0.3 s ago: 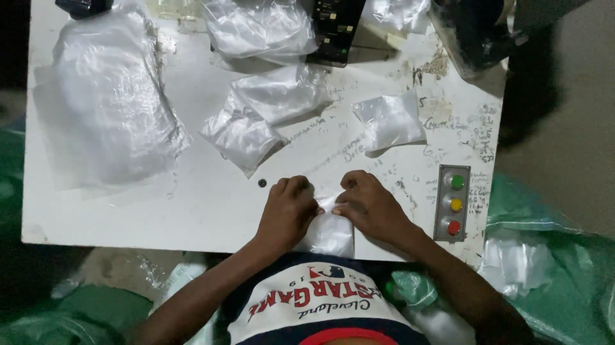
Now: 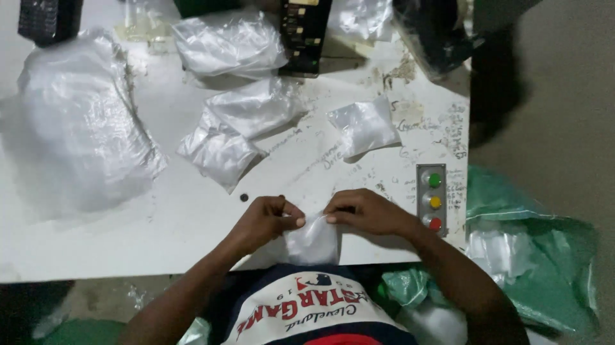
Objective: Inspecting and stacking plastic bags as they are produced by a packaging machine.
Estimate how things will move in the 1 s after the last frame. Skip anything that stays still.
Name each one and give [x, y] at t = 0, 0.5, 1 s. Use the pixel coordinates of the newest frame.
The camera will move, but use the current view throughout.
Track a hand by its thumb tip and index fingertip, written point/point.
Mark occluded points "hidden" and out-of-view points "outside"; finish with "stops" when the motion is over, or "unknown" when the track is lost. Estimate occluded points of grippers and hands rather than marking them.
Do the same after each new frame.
folded bundle of clear plastic bags: [309, 240] [271, 180] [296, 179]
left hand: [304, 221]/[302, 220] [275, 201]/[276, 190] [321, 198]/[315, 190]
right hand: [327, 215]/[328, 218] [479, 18]/[461, 43] [431, 117]/[429, 113]

